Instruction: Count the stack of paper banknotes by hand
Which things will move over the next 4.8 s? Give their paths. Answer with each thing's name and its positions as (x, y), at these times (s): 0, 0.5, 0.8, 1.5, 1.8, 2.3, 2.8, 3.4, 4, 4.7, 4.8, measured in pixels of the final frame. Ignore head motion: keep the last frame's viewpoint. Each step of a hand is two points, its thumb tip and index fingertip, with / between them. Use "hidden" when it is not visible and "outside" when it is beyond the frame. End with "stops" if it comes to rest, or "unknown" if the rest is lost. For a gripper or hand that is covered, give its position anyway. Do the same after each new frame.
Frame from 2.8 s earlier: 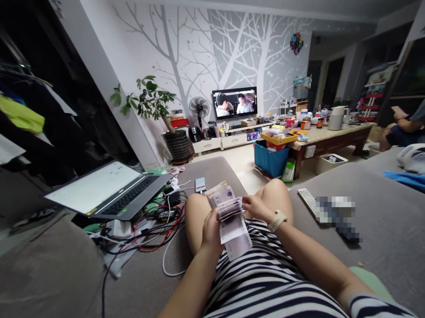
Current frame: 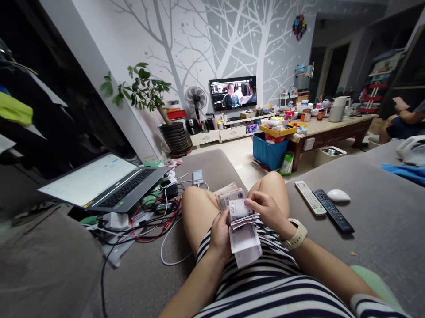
left hand: (232, 205)/(237, 202) (234, 205)/(239, 203) (233, 207)/(237, 206) (241, 210)/(241, 203) (234, 205)/(239, 201) (235, 207)/(238, 205) (235, 208)/(239, 204) (239, 208)/(241, 202) (238, 207)/(243, 204) (232, 206)/(238, 203) (232, 206)/(238, 203)

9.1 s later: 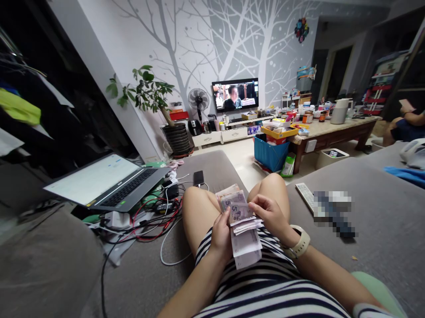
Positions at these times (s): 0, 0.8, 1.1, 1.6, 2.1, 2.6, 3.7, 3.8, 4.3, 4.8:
left hand: (232, 206)/(239, 205) (234, 205)/(239, 208) (234, 205)/(238, 204) (241, 210)/(243, 205) (234, 206)/(239, 204) (237, 208)/(241, 209) (236, 206)/(239, 202) (238, 207)/(241, 202) (239, 208)/(241, 206) (234, 206)/(240, 207)

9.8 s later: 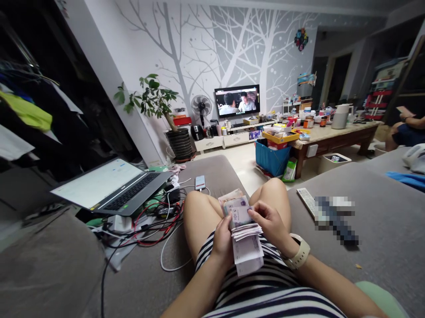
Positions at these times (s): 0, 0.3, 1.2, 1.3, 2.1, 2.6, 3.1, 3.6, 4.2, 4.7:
left hand: (234, 212)/(240, 211) (236, 213)/(241, 212) (236, 212)/(239, 210) (238, 213)/(240, 210) (237, 211)/(241, 208) (239, 212)/(242, 210) (237, 213)/(240, 212) (238, 213)/(241, 213) (240, 212)/(242, 210) (242, 215)/(243, 208)

